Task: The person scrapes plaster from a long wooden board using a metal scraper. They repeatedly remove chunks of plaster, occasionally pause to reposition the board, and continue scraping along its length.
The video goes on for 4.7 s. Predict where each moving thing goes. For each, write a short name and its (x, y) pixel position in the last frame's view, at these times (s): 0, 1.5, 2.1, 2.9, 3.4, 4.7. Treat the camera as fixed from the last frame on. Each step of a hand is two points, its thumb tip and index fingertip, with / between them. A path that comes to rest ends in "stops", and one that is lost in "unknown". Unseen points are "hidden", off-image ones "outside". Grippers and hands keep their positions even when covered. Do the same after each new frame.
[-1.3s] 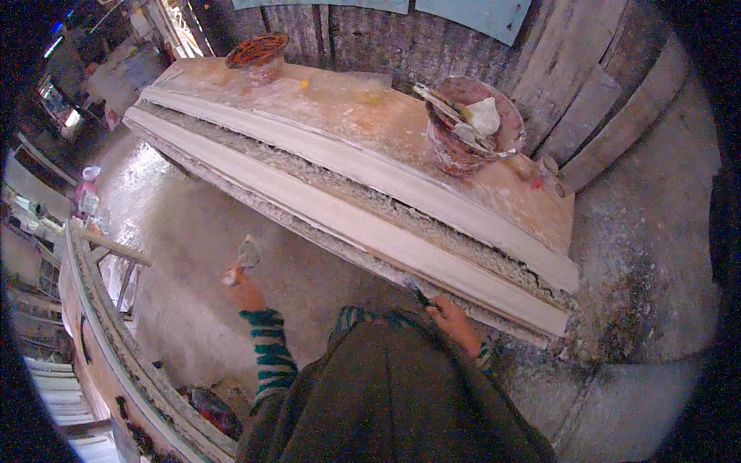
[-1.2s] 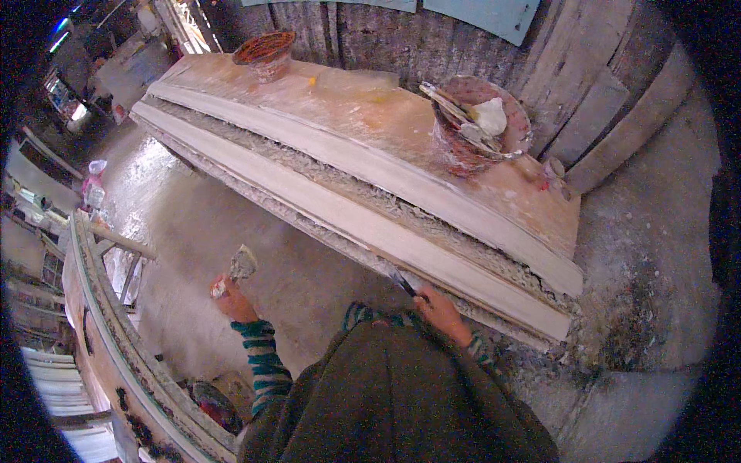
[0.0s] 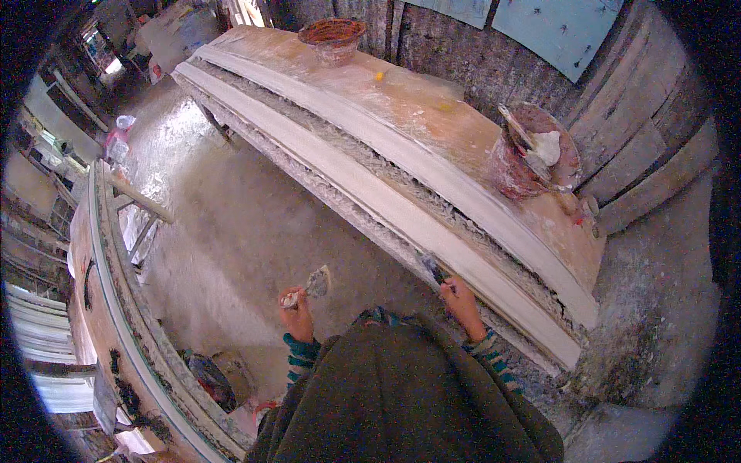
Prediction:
metal scraper: (438, 275) (442, 271) (403, 251) (379, 230) (397, 244) (408, 257)
plaster-caked paintbrush: (310, 288) (287, 222) (294, 278) (325, 266) (324, 271) (336, 272)
left hand: (301, 291)/(297, 291) (284, 230)/(281, 228) (283, 282)/(281, 282) (317, 270)/(312, 267) (315, 275)/(311, 272) (326, 276)/(320, 271)
right hand: (440, 286)/(444, 282) (451, 285)/(454, 281) (409, 260)/(410, 259) (387, 242)/(390, 237) (403, 256)/(407, 254) (412, 278)/(414, 265)

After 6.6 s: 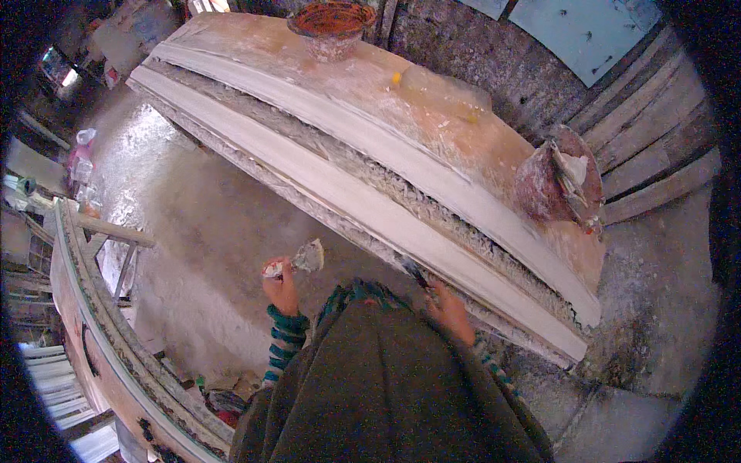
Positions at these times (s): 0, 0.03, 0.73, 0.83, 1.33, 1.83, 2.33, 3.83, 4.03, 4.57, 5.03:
metal scraper: (419, 278) (414, 275) (425, 273) (407, 261) (459, 261) (451, 272) (428, 274) (389, 255) (416, 270) (364, 236) (366, 224)
plaster-caked paintbrush: (299, 262) (300, 260) (302, 264) (302, 265) (394, 269) (241, 207) (289, 234) (273, 263) (285, 259) (305, 260) (285, 265)
left hand: (284, 263)/(281, 264) (286, 261)/(283, 262) (289, 262)/(286, 262) (289, 263)/(286, 263) (384, 267)/(384, 263) (241, 211)/(239, 208) (273, 230)/(269, 229) (258, 262)/(254, 263) (269, 257)/(264, 257) (291, 259)/(287, 258) (273, 264)/(269, 264)
right hand: (433, 301)/(437, 286) (428, 299)/(432, 284) (426, 291)/(431, 277) (411, 281)/(417, 267) (456, 281)/(460, 271) (449, 295)/(457, 286) (435, 288)/(434, 286) (395, 267)/(400, 253) (420, 287)/(425, 273) (368, 249)/(374, 235) (377, 241)/(381, 234)

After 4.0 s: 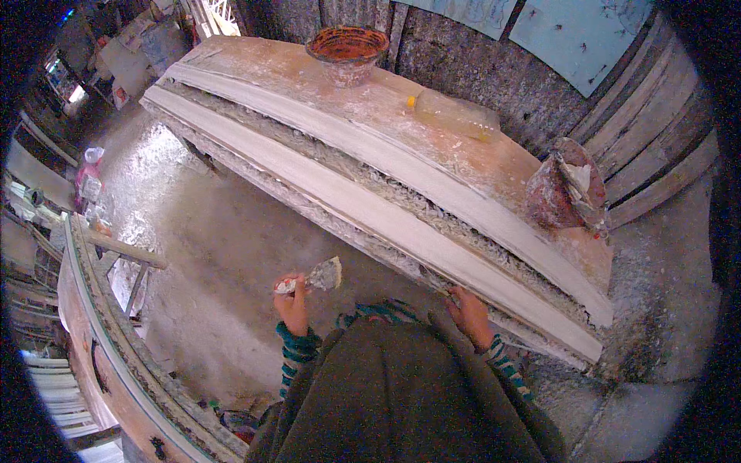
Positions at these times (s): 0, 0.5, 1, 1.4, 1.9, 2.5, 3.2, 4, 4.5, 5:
metal scraper: (440, 286) (391, 256) (392, 244) (375, 239) (357, 234) (377, 240) (367, 239) (414, 252) (399, 257) (376, 244)
plaster-caked paintbrush: (315, 279) (336, 280) (316, 285) (300, 292) (319, 284) (304, 296) (320, 293) (374, 255) (295, 226) (284, 252)
left hand: (299, 277)/(294, 277) (322, 278)/(318, 278) (304, 284)/(299, 285) (288, 293)/(284, 292) (308, 284)/(304, 283) (292, 297)/(289, 297) (308, 293)/(304, 293) (358, 251)/(355, 247) (284, 228)/(280, 226) (275, 258)/(271, 260)
right hand: (445, 302)/(449, 288) (395, 268)/(400, 255) (404, 260)/(407, 253) (384, 257)/(389, 245) (368, 250)/(373, 240) (385, 258)/(390, 246) (375, 257)/(381, 248) (415, 273)/(422, 263) (403, 275)/(407, 260) (384, 262)/(385, 250)

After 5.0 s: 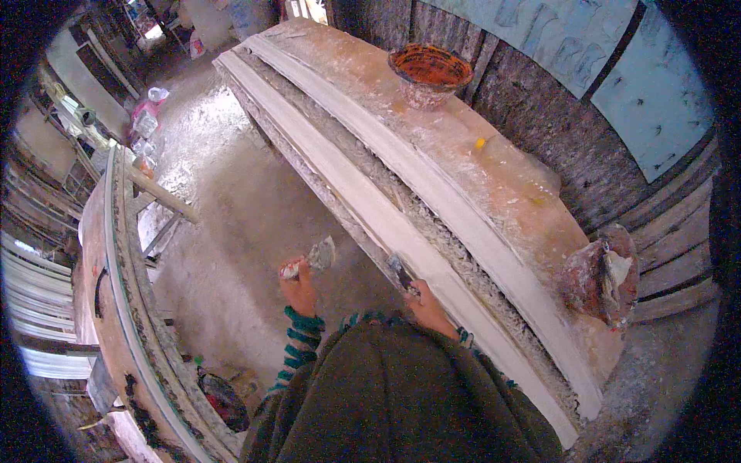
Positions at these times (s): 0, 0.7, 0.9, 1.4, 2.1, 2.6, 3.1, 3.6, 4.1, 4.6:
metal scraper: (404, 277) (383, 258) (405, 282) (388, 258) (370, 243) (367, 237) (349, 218) (420, 264) (395, 270) (378, 253)
plaster-caked paintbrush: (313, 259) (302, 243) (301, 236) (295, 232) (299, 236) (300, 240) (307, 243) (339, 218) (342, 219) (237, 206)
left hand: (302, 263)/(298, 263) (292, 243)/(288, 240) (291, 234)/(288, 231) (287, 229)/(285, 226) (288, 233)/(286, 230) (288, 238)/(286, 236) (300, 242)/(297, 239) (325, 209)/(326, 208) (325, 210)/(322, 206) (228, 207)/(230, 211)
right hand: (406, 297)/(411, 285) (389, 281)/(396, 269) (403, 297)/(410, 283) (388, 278)/(397, 272) (374, 268)/(382, 255) (368, 257)/(376, 244) (355, 235)/(362, 224) (417, 286)/(426, 278) (398, 289)/(405, 276) (377, 267)/(384, 255)

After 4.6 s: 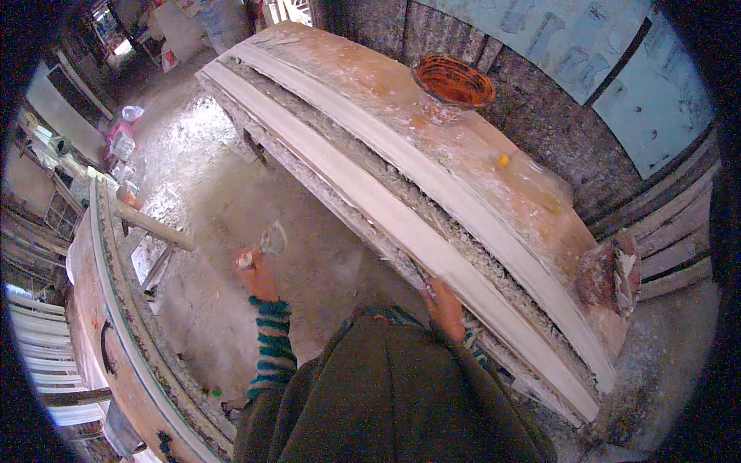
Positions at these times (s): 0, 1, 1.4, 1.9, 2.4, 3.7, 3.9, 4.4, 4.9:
metal scraper: (424, 280) (383, 233) (388, 242) (388, 243) (427, 235) (363, 225) (375, 234) (371, 230) (404, 211)
plaster-caked paintbrush: (265, 245) (308, 272) (314, 272) (335, 263) (368, 237) (287, 212) (286, 210) (287, 214) (356, 228)
left hand: (255, 248)/(257, 252) (300, 271)/(296, 269) (304, 271)/(299, 269) (326, 262)/(322, 260) (352, 231)/(350, 227) (276, 210)/(273, 210) (276, 208)/(272, 208) (275, 213)/(273, 212) (347, 219)/(348, 216)
right hand: (425, 294)/(429, 282) (393, 252)/(399, 241) (393, 258)/(398, 248) (394, 261)/(398, 248) (430, 259)/(436, 248) (368, 247)/(375, 238) (375, 250)/(383, 241) (369, 245)/(377, 234) (399, 230)/(407, 224)

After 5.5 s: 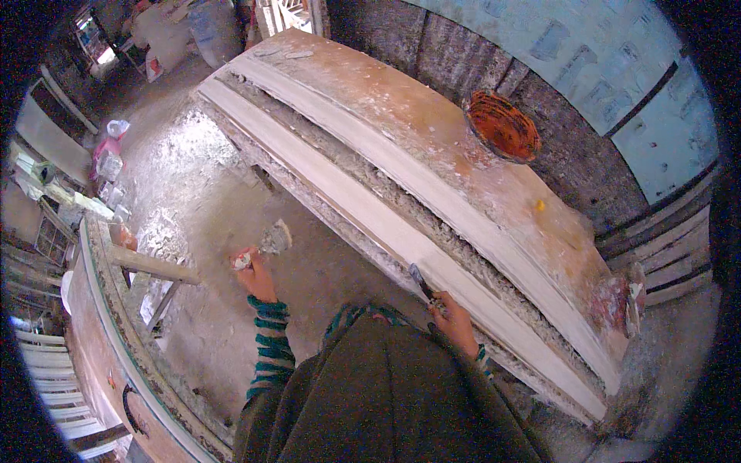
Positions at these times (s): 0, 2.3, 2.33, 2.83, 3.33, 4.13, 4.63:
metal scraper: (424, 286) (410, 286) (409, 285) (386, 275) (438, 260) (381, 260) (382, 257)
plaster-caked paintbrush: (266, 244) (221, 237) (215, 244) (290, 267) (390, 261) (263, 282) (269, 245)
left hand: (253, 251)/(250, 251) (215, 241)/(213, 243) (205, 249)/(204, 251) (279, 269)/(273, 267) (380, 251)/(380, 248) (249, 286)/(247, 287) (255, 247)/(252, 250)
right hand: (430, 308)/(436, 296) (418, 305)/(423, 296) (417, 303)/(423, 294) (397, 289)/(401, 276) (438, 280)/(442, 276) (385, 277)/(390, 265) (383, 277)/(392, 262)

